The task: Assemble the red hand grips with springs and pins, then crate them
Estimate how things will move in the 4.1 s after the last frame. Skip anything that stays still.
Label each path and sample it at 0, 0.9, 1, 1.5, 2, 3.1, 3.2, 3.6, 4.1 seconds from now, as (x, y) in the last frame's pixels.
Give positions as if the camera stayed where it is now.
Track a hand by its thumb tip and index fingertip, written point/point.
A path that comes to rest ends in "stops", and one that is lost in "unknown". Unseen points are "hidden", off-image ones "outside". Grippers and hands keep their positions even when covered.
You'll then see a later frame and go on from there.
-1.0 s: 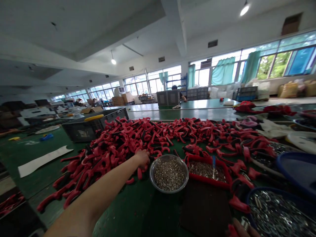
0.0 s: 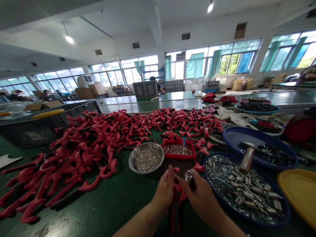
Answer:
red hand grip half with metal fitting: (183, 196) (189, 211) (187, 208) (188, 221) (184, 213) (179, 177) stops
red hand grip half: (174, 191) (178, 188) (180, 187) (181, 202) (179, 198) (176, 171) (172, 170) stops
left hand: (169, 166)/(178, 171) (179, 182)/(183, 190) (178, 180)/(184, 190) (181, 184)/(184, 197) (178, 179)/(182, 189) (187, 186)/(178, 165) (178, 161)/(174, 156) (177, 153)/(177, 151) (175, 153)/(175, 155)
right hand: (181, 179)/(185, 185) (184, 193)/(186, 199) (184, 193)/(182, 195) (183, 198)/(177, 205) (176, 192)/(174, 196) unknown

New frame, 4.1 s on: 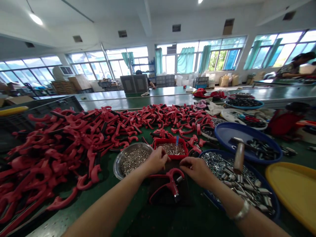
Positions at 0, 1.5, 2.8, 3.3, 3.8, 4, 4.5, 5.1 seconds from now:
red hand grip half with metal fitting: (171, 186) (175, 184) (172, 187) (171, 186) (171, 183) (172, 179) (174, 192) (173, 188)
red hand grip half: (162, 176) (170, 177) (168, 179) (166, 177) (162, 176) (165, 180) (164, 188) (163, 179)
wooden-handled hammer: (239, 155) (239, 155) (207, 191) (193, 186) (241, 164) (259, 155) (241, 150) (241, 150)
left hand: (167, 154)/(167, 156) (180, 196)/(173, 178) (179, 208)/(173, 169) (178, 210)/(172, 170) (168, 194)/(173, 179) (164, 191)/(174, 179) (168, 183)/(168, 186) (164, 181)/(161, 170)
right hand: (181, 165)/(178, 165) (192, 187)/(181, 173) outside/(230, 211) (227, 231)/(211, 202) unknown

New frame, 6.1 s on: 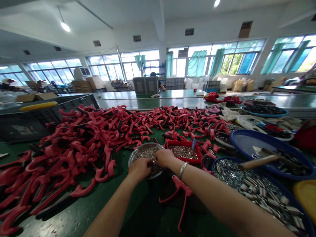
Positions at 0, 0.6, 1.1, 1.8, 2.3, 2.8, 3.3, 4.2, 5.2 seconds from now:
red hand grip half: (177, 188) (177, 188) (181, 185) (180, 185) (182, 186) (181, 186) (174, 195) (176, 193) (179, 186)
left hand: (151, 166)/(152, 164) (152, 162)/(153, 162) (180, 183)/(180, 184) (179, 181)/(178, 181) (177, 182)/(178, 183) (181, 181)/(180, 182) (182, 178)/(181, 185) (177, 182)/(179, 183) (178, 182)/(179, 182)

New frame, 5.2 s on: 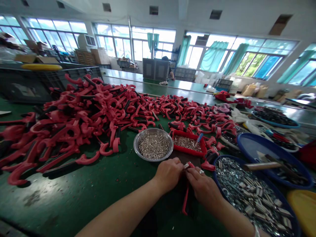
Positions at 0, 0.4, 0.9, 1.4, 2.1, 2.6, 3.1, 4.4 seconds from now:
red hand grip half with metal fitting: (188, 184) (190, 181) (191, 180) (190, 180) (190, 177) (191, 177) (191, 176) (193, 177)
red hand grip half: (181, 173) (184, 174) (181, 176) (185, 173) (179, 182) (186, 171) (185, 169) (182, 181)
right hand: (195, 178)/(184, 172) (200, 184)/(192, 177) (248, 187)/(240, 178) (257, 189)/(247, 180) (264, 190)/(255, 181) (262, 192)/(252, 184) (249, 195)/(240, 187) (270, 183)/(263, 177)

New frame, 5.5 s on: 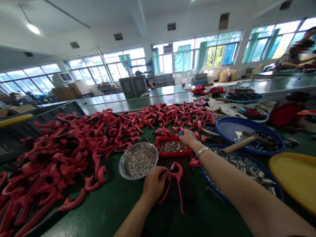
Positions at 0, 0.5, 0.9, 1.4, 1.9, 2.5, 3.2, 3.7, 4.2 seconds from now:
red hand grip half with metal fitting: (178, 178) (178, 179) (177, 178) (179, 191) (179, 179) (180, 180) stops
wooden-handled hammer: (242, 144) (242, 144) (242, 144) (242, 144) (242, 144) (242, 144) (247, 143) (251, 143) (217, 175)
small blue-handled tool: (181, 134) (181, 155) (179, 159) (170, 166) (187, 139) (188, 147) stops
left hand: (166, 172)/(168, 172) (165, 170)/(167, 172) (165, 171)/(168, 172) (165, 173)/(168, 173) (169, 172)/(172, 172) (171, 172)/(173, 174) (173, 176)/(175, 175) (174, 177)/(176, 176) (176, 184)/(176, 175)
right hand: (177, 135)/(180, 134) (176, 160)/(178, 160) (174, 164)/(174, 163) (170, 168)/(168, 164) (182, 143)/(185, 144) (201, 172)/(197, 162) unknown

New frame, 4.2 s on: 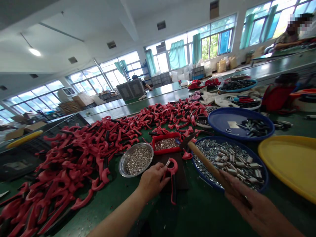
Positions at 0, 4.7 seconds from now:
red hand grip half with metal fitting: (173, 173) (93, 203)
wooden-handled hammer: (207, 165) (243, 136)
left hand: (168, 177)/(169, 169) (138, 163)/(138, 158)
right hand: (228, 194)/(222, 170) (194, 143)/(192, 138)

